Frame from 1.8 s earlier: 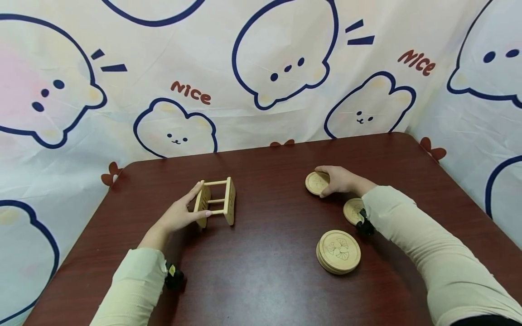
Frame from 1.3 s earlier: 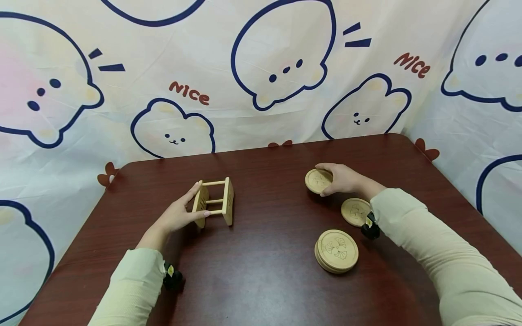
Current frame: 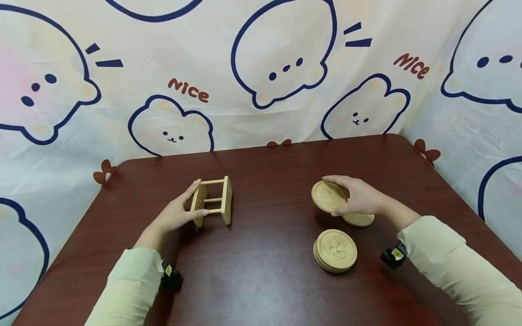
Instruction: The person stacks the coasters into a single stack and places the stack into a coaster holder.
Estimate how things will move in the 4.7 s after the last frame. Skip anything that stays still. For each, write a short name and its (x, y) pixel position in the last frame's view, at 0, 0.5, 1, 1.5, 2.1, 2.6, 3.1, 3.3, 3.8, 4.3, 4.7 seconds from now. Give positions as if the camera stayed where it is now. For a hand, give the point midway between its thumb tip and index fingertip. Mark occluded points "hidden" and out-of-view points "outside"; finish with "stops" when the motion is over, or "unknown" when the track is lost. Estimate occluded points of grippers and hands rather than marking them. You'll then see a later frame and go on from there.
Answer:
round wooden coaster: (329, 197) (338, 209) (341, 224) (342, 236) (339, 243) stops
right hand: (322, 196) (331, 208) (334, 222) (334, 234) (333, 242) (331, 245) (333, 244) (334, 242) (341, 231) (349, 219) (353, 211)

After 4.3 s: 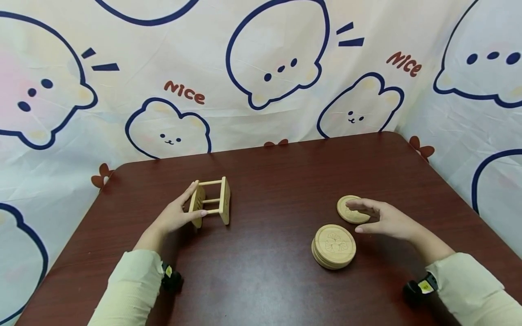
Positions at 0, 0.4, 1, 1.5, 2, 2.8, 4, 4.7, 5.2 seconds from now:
round wooden coaster: (353, 209) (353, 209) (355, 208) (355, 208) (354, 207) (355, 206) (351, 215) (344, 234) (339, 240)
right hand: (345, 216) (349, 208) (348, 204) (347, 205) (346, 208) (348, 206) (343, 214) (336, 235) (332, 241)

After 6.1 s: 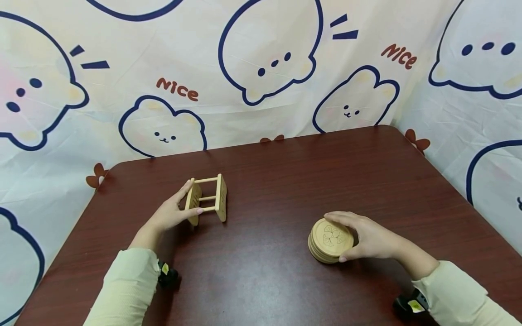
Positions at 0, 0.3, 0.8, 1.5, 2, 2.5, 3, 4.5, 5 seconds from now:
right hand: (326, 238) (326, 236) (333, 224) (341, 225) (339, 232) (337, 233) (337, 234) (339, 236) (337, 242)

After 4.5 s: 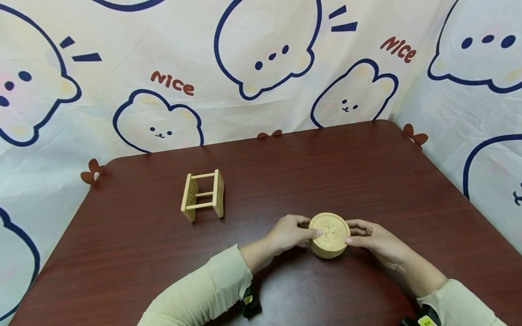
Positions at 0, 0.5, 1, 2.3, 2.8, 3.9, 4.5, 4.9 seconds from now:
stack of wooden coasters: (328, 235) (327, 235) (325, 233) (319, 228) (316, 228) (306, 226) (283, 210) (272, 203)
left hand: (313, 228) (311, 228) (312, 223) (306, 218) (302, 217) (287, 214) (266, 200) (254, 194)
right hand: (337, 232) (335, 238) (331, 236) (323, 230) (319, 228) (306, 225) (283, 211) (269, 202)

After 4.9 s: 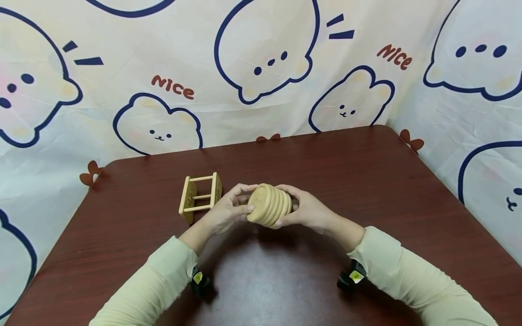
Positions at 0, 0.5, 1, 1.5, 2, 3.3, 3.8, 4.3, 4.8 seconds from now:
stack of wooden coasters: (269, 206) (252, 194) (235, 184) (221, 181) (208, 182) (203, 188) stops
left hand: (252, 197) (236, 183) (219, 175) (204, 173) (191, 173) (190, 183) stops
right hand: (267, 205) (251, 192) (236, 182) (221, 178) (208, 177) (201, 182) (202, 186) (205, 185) (208, 185)

